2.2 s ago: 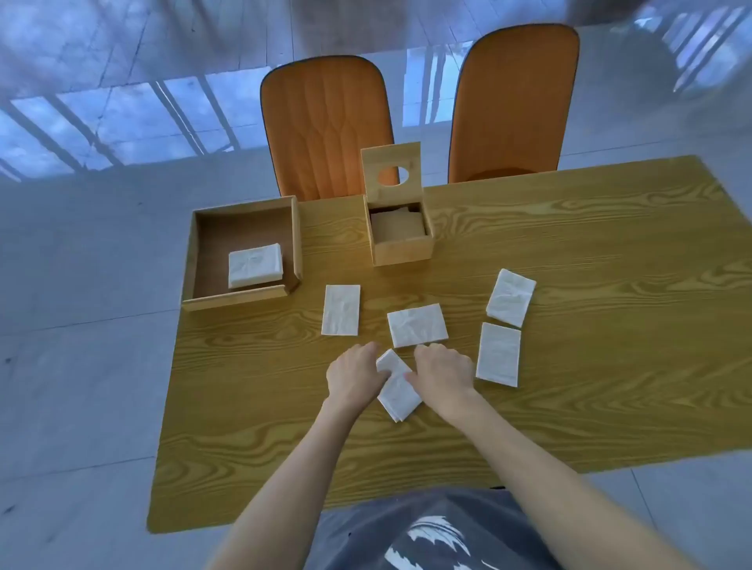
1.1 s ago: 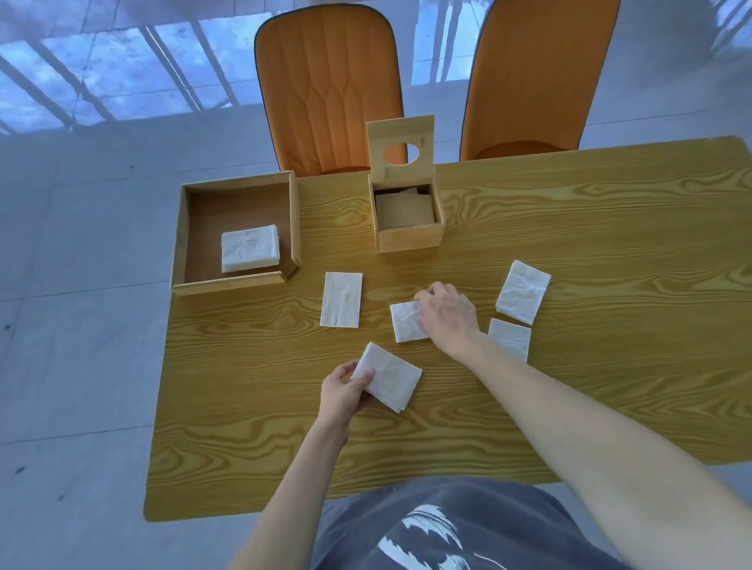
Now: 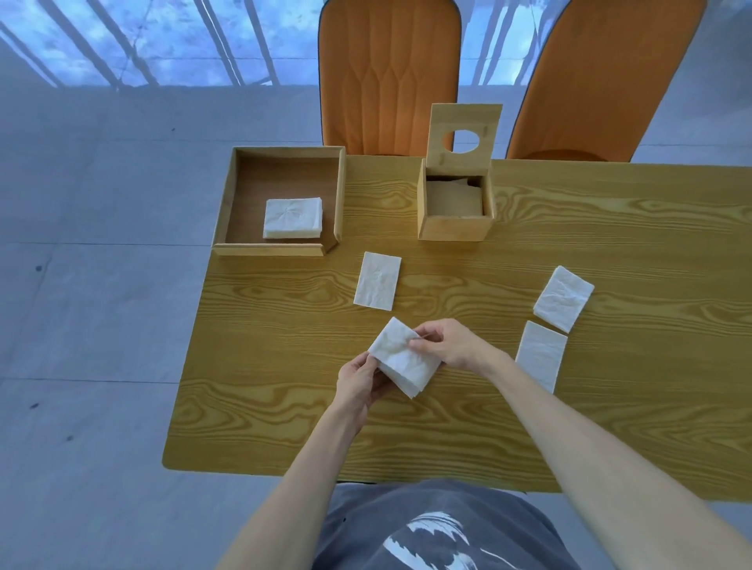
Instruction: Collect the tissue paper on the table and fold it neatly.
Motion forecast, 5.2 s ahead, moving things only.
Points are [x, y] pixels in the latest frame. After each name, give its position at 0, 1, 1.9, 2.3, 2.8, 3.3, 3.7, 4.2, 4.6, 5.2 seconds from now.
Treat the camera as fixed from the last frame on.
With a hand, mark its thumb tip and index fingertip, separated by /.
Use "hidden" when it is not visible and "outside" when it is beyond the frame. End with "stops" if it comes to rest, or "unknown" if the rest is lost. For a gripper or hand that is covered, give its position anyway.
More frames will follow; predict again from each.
folded white tissue stack: [401, 368] [385, 363] [384, 361] [385, 361] [383, 367] [422, 367] [460, 365] [462, 368] [461, 368] [458, 362]
folded white tissue: [377, 281] [377, 281] [384, 282] [419, 301] [391, 354] hidden hidden hidden hidden hidden
folded white tissue: [539, 356] [539, 356] [539, 356] [539, 356] [539, 356] [539, 356] [536, 355] [529, 360] [519, 345] [467, 358]
left hand: [380, 354]/[393, 353] [385, 351]/[383, 350] [372, 355]/[373, 352] [368, 355]/[373, 353] [356, 343]/[376, 352] [417, 366]/[413, 362] [449, 362]/[447, 360] [454, 370]/[444, 362] [451, 370]/[445, 361] [446, 357]/[448, 352]
right hand: [411, 343]/[407, 345] [390, 341]/[402, 338] [391, 297]/[401, 294] [428, 320]/[441, 300] [408, 358]/[408, 350] [460, 357]/[478, 342] [550, 357]/[571, 361] [550, 361]/[555, 360] [536, 338]/[547, 321] [478, 354]/[476, 338]

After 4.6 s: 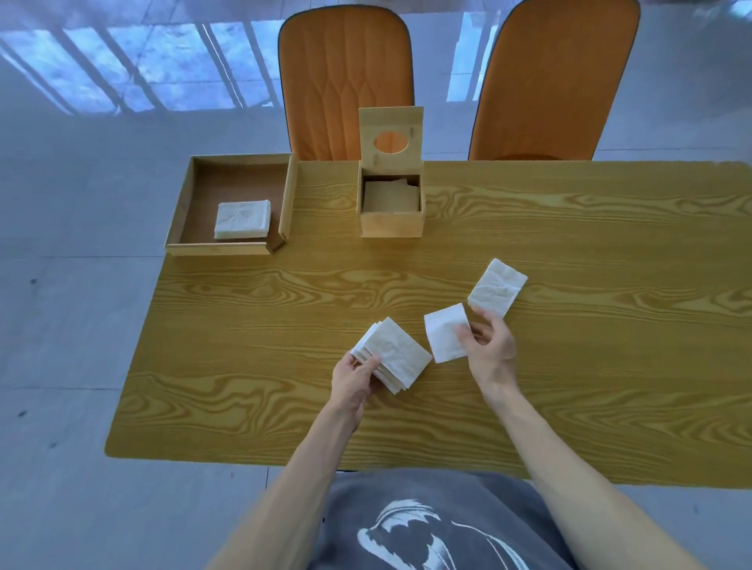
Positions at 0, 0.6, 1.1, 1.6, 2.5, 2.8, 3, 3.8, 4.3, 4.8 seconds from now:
folded white tissue stack: [391, 356] [388, 351] [397, 345] [398, 344] [396, 345] [398, 343] [397, 325] [399, 329] [400, 323] [402, 322]
folded white tissue: [448, 333] [401, 347] hidden hidden hidden hidden hidden hidden hidden hidden
folded white tissue: [497, 288] [497, 288] [497, 287] [492, 289] [406, 335] hidden hidden hidden hidden hidden
left hand: [381, 358]/[379, 350] [376, 345]/[381, 341] [391, 343]/[384, 336] [392, 342]/[384, 334] [385, 341]/[383, 338] [400, 333]/[388, 331] [393, 325]/[388, 317] [381, 338]/[385, 325] [382, 338]/[390, 317] [383, 331]/[388, 314]
right hand: [458, 324]/[471, 309] [406, 341]/[408, 328] [492, 297]/[503, 298] [493, 299]/[502, 303] [421, 335]/[421, 336] [416, 336]/[418, 339] [420, 318]/[436, 312] [412, 337]/[413, 326] [419, 332]/[412, 316] [418, 334]/[419, 320]

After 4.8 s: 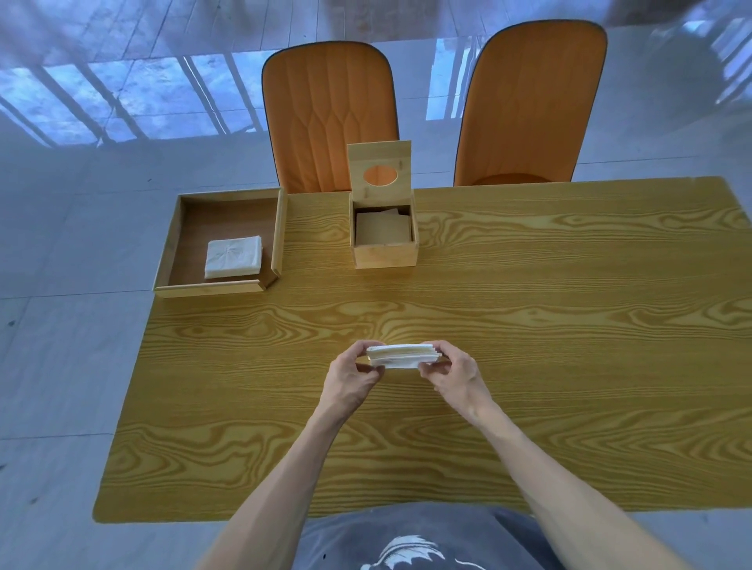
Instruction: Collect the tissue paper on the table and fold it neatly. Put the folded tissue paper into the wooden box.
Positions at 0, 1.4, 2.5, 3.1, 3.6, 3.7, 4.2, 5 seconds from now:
folded white tissue stack: [403, 355] [382, 221] stops
thick stack of white tissues: [233, 256] [233, 256] [233, 256] [230, 254] [233, 261] [230, 257] [228, 253] [265, 233]
left hand: [384, 367]/[388, 349] [355, 204]/[352, 207] [223, 237]/[224, 239] [211, 238]/[192, 237] [224, 255]/[216, 250] [221, 253]/[216, 244] [214, 268]/[211, 245] [239, 218]/[239, 218]
right hand: [420, 367]/[420, 352] [409, 200]/[416, 206] [287, 224]/[294, 222] [237, 254]/[245, 261] [238, 257]/[242, 247] [243, 252]/[250, 229] [239, 252]/[239, 239] [274, 220]/[287, 218]

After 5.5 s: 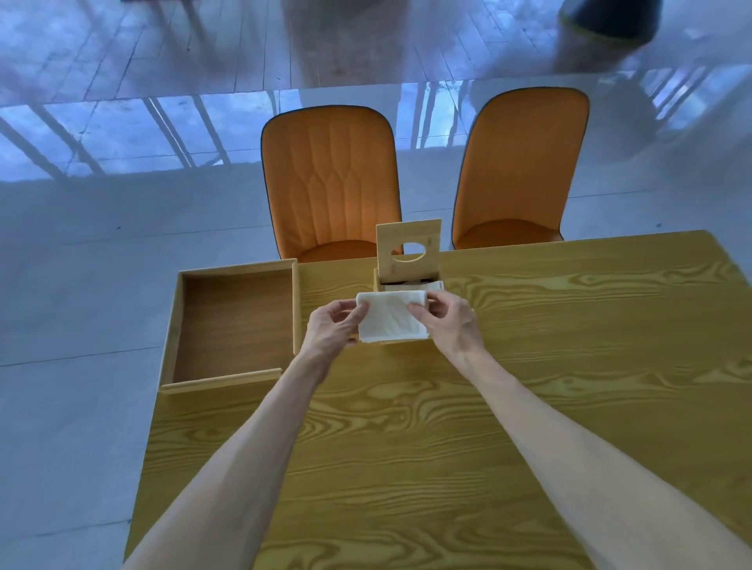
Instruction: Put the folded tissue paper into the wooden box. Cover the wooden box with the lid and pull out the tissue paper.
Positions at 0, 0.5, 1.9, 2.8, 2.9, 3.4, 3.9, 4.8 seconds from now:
thick stack of white tissues: [392, 316] [415, 298] [412, 311] [412, 311] [412, 311] [412, 311] [412, 311] hidden
wooden box lid with oval hole: [409, 250] [409, 250] [409, 249] [414, 262] [414, 265] [417, 279] [416, 298] [411, 304]
left hand: [368, 302]/[364, 305] [390, 283]/[381, 287] [387, 219]/[373, 241] [388, 238]/[380, 257] [389, 243]/[377, 262] [391, 280]/[377, 289] [392, 322]/[374, 312] [398, 315]/[375, 309]
right hand: [411, 303]/[418, 308] [441, 274]/[446, 276] [441, 209]/[440, 233] [444, 237]/[445, 252] [447, 241]/[446, 255] [457, 277]/[451, 283] [451, 320]/[456, 308] [418, 297]/[424, 290]

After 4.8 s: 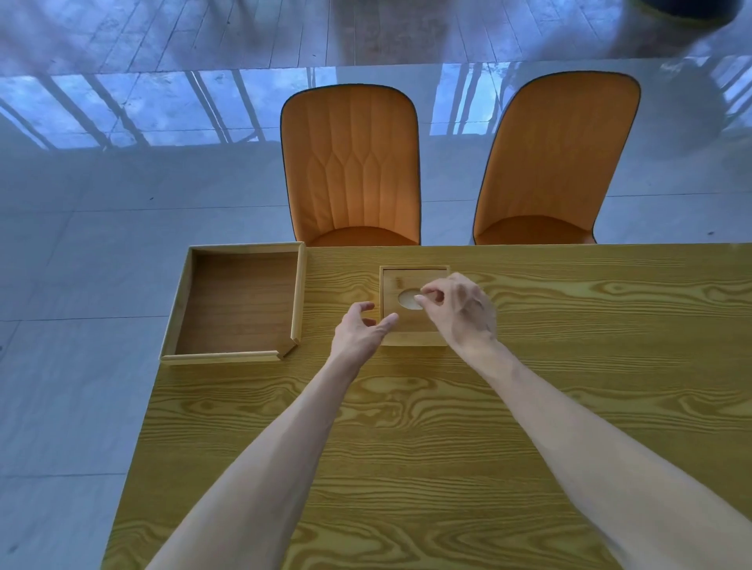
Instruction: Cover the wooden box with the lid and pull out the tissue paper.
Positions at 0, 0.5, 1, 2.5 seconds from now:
right hand: [419, 293]/[427, 287] [420, 289]/[421, 290] [417, 290]/[421, 288] [438, 293]/[436, 292]

